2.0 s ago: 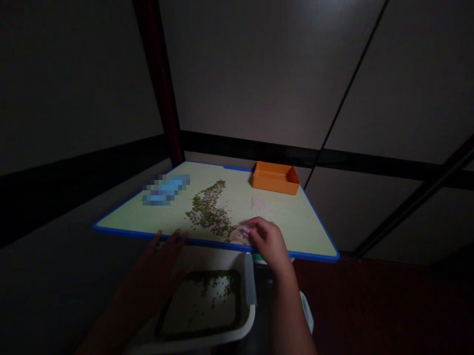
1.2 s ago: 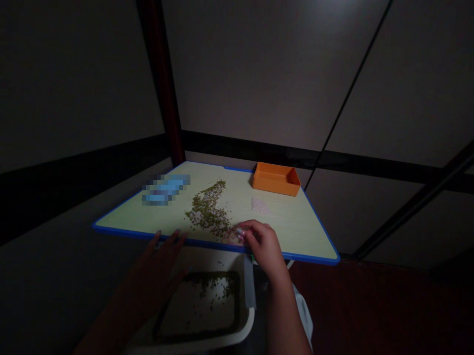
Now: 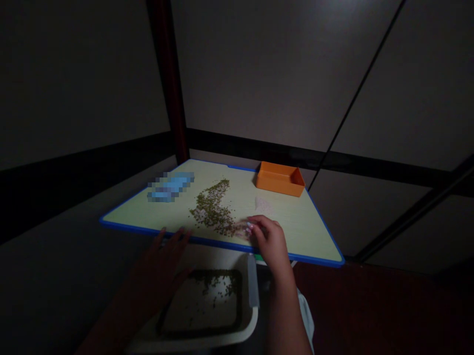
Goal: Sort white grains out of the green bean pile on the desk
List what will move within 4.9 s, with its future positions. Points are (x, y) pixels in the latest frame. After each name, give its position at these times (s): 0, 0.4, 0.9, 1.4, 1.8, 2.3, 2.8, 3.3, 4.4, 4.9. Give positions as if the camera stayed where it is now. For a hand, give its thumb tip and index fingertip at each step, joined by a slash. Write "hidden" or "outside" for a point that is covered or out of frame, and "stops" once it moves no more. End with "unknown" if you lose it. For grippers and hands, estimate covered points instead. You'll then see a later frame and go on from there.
translucent pink plastic protractor: (243, 229) (254, 222) (243, 227) (248, 225) (254, 227) (250, 230) (249, 225) (246, 225) (250, 232) (248, 236)
right hand: (252, 225)/(246, 223) (262, 221)/(259, 217) (252, 223)/(247, 221) (258, 223)/(254, 220) (265, 224)/(261, 222) (260, 227)/(255, 225) (258, 225)/(254, 220) (256, 223)/(248, 219) (259, 227)/(251, 225) (258, 230)/(249, 228)

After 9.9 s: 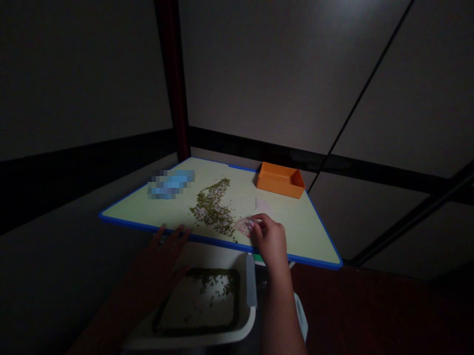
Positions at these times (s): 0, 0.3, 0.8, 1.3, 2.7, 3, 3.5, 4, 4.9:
translucent pink plastic protractor: (245, 226) (243, 225) (245, 233) (250, 233) (247, 234) stops

